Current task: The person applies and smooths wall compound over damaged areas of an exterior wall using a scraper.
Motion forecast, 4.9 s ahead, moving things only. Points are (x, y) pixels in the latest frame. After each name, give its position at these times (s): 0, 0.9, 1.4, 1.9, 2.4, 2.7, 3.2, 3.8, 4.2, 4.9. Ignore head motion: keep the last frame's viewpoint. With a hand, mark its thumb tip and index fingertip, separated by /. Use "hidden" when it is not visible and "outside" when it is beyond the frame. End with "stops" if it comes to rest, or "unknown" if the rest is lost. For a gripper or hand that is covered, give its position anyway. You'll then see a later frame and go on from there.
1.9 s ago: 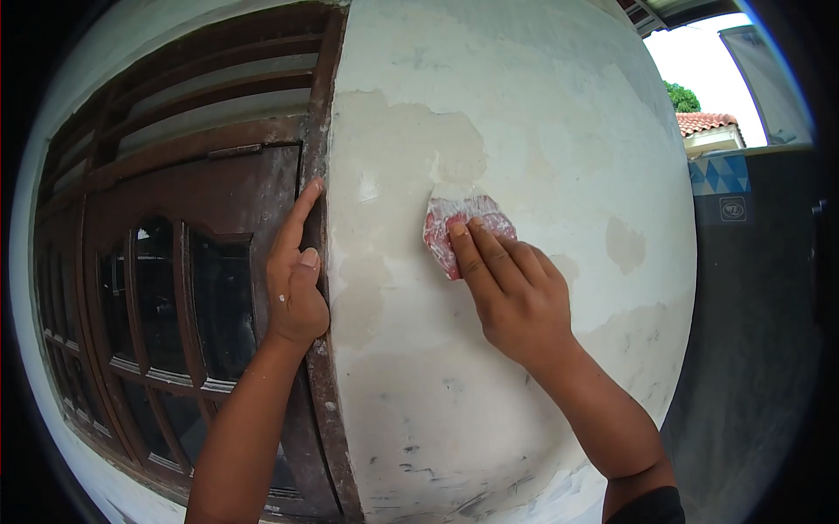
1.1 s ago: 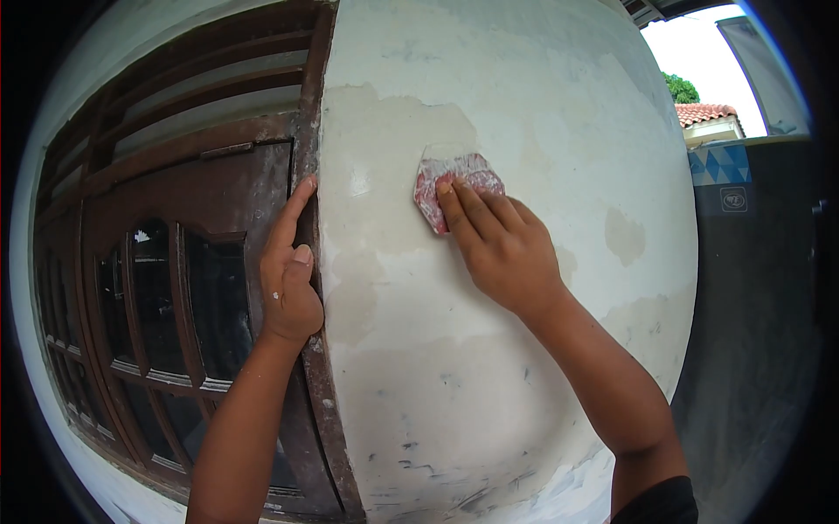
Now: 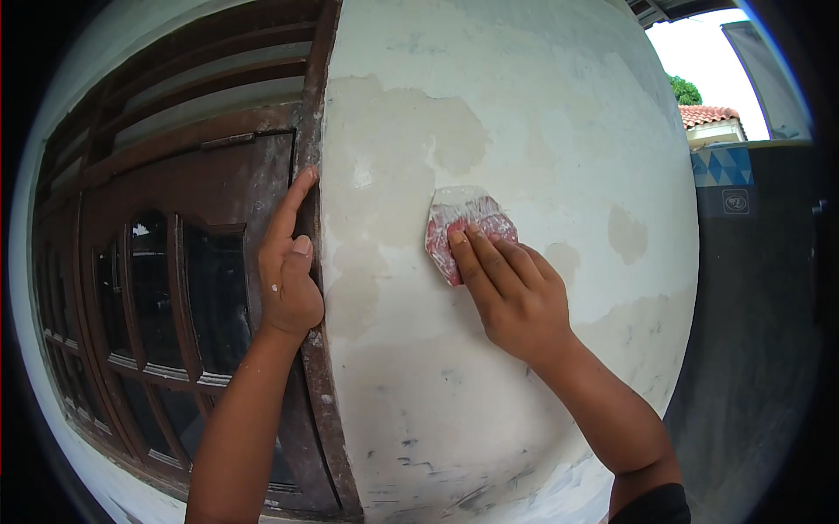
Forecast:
red plastic scraper: (468, 233) (463, 131) (462, 144) (471, 152) (476, 166) (473, 239) (467, 210) (463, 190) (515, 316) (556, 500)
left hand: (303, 240)/(307, 174) (303, 234)/(306, 175) (302, 237)/(306, 175) (302, 236)/(308, 176) (302, 236)/(308, 176) (302, 237)/(308, 178) (301, 237)/(310, 179) (302, 238)/(306, 177) (300, 237)/(305, 176) outside/(460, 496)
right hand: (478, 254)/(467, 221) (480, 164)/(461, 128) (476, 174)/(457, 138) (484, 189)/(470, 150) (487, 201)/(475, 164) (482, 261)/(471, 227) (477, 242)/(464, 206) (473, 223)/(461, 183) (520, 359)/(520, 321) (566, 509)/(566, 494)

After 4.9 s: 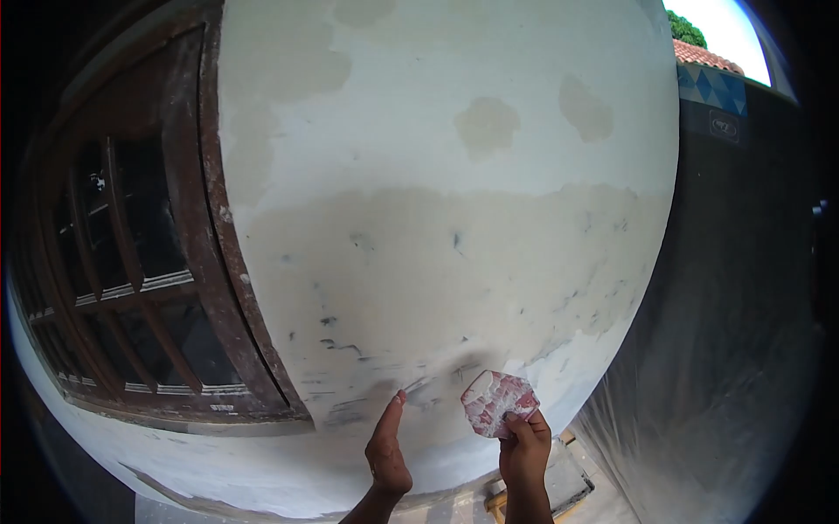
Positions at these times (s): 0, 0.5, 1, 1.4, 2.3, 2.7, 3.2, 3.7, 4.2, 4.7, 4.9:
red plastic scraper: (499, 403) (574, 437) (541, 476) (533, 477) (528, 478) (527, 478) (552, 461) (565, 424) (519, 306) outside outside
left hand: (383, 433)/(391, 388) (520, 448)/(520, 433) (494, 486)/(496, 488) (498, 482)/(503, 485) (505, 486)/(510, 490) (505, 487)/(511, 490) (519, 457)/(523, 453) (522, 443)/(518, 420) (387, 401)/(385, 311) (183, 48)/(206, 3) (188, 54)/(206, 7)
right hand: (511, 416)/(511, 398) (581, 442)/(581, 434) (546, 475)/(547, 474) (538, 477)/(538, 476) (533, 476)/(532, 476) (533, 476)/(532, 475) (561, 461)/(556, 455) (576, 428)/(563, 415) (546, 322)/(525, 287) outside outside

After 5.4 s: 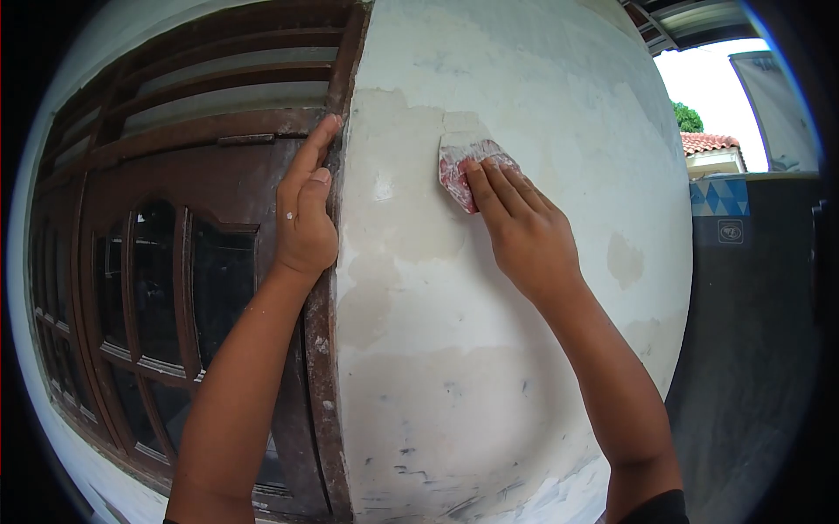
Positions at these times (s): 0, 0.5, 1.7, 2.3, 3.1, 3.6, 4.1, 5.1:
red plastic scraper: (477, 170) (489, 164) (484, 133) (470, 136) (503, 160) (509, 179) (501, 190) (500, 199)
right hand: (493, 199)/(481, 161) (512, 190)/(491, 155) (519, 161)/(491, 128) (508, 164)/(477, 133) (526, 180)/(500, 152) (534, 197)/(509, 167) (530, 209)/(502, 175) (522, 221)/(502, 187)

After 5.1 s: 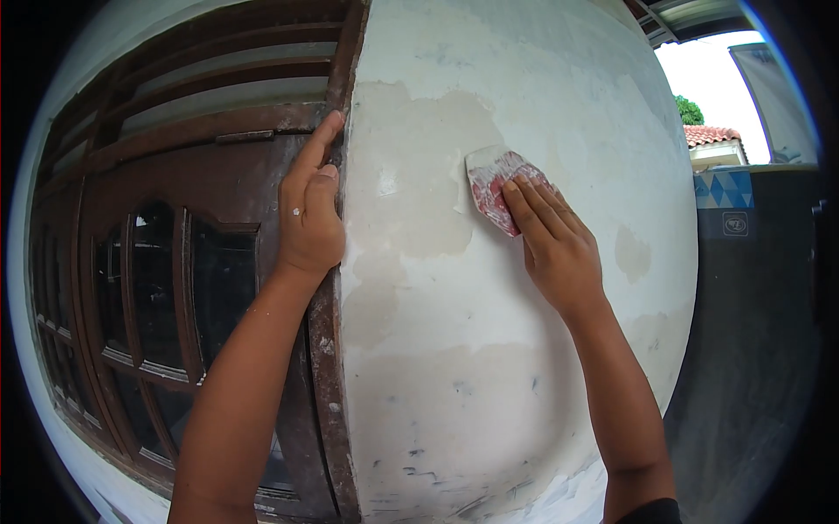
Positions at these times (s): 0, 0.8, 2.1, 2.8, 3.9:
red plastic scraper: (507, 190) (501, 131) (489, 228) (478, 213) (479, 219)
right hand: (531, 214)/(510, 178) (524, 122)/(520, 98) (518, 254)/(498, 217) (507, 260)/(487, 217) (507, 247)/(496, 209)

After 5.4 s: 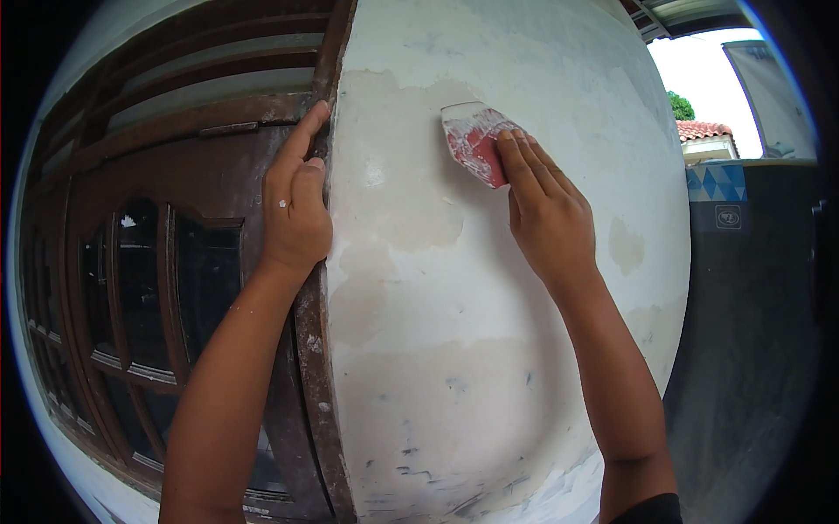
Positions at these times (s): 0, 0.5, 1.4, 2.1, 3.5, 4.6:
red plastic scraper: (481, 143) (500, 189) (452, 206) (570, 364) (527, 503) (511, 509)
right hand: (519, 182)/(508, 140) (532, 222)/(516, 182) (487, 238)/(470, 198) (582, 394)/(579, 374) (533, 501)/(535, 500) (520, 506)/(520, 505)

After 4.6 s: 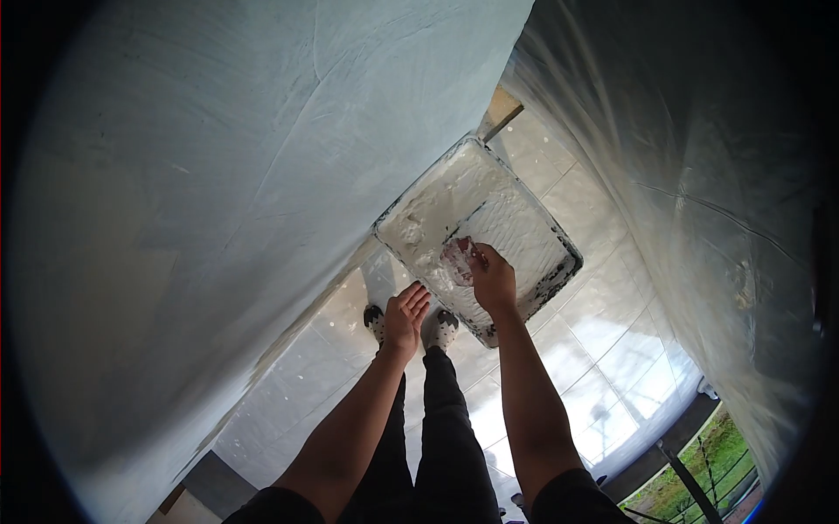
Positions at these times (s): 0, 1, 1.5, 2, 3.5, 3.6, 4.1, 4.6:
red plastic scraper: (460, 261) (444, 269) (447, 272) (439, 276) (426, 274) (423, 273) (418, 268) (449, 271)
left hand: (399, 294)/(418, 283) (400, 298)/(418, 289) (402, 301)/(419, 292) (402, 303)/(420, 294) (401, 308)/(421, 299) stops
right hand: (478, 258)/(479, 246) (457, 269)/(457, 257) (460, 272)/(458, 259) (457, 272)/(457, 257) (441, 275)/(439, 259) (438, 276)/(435, 260) (434, 270)/(430, 254) (464, 271)/(463, 255)

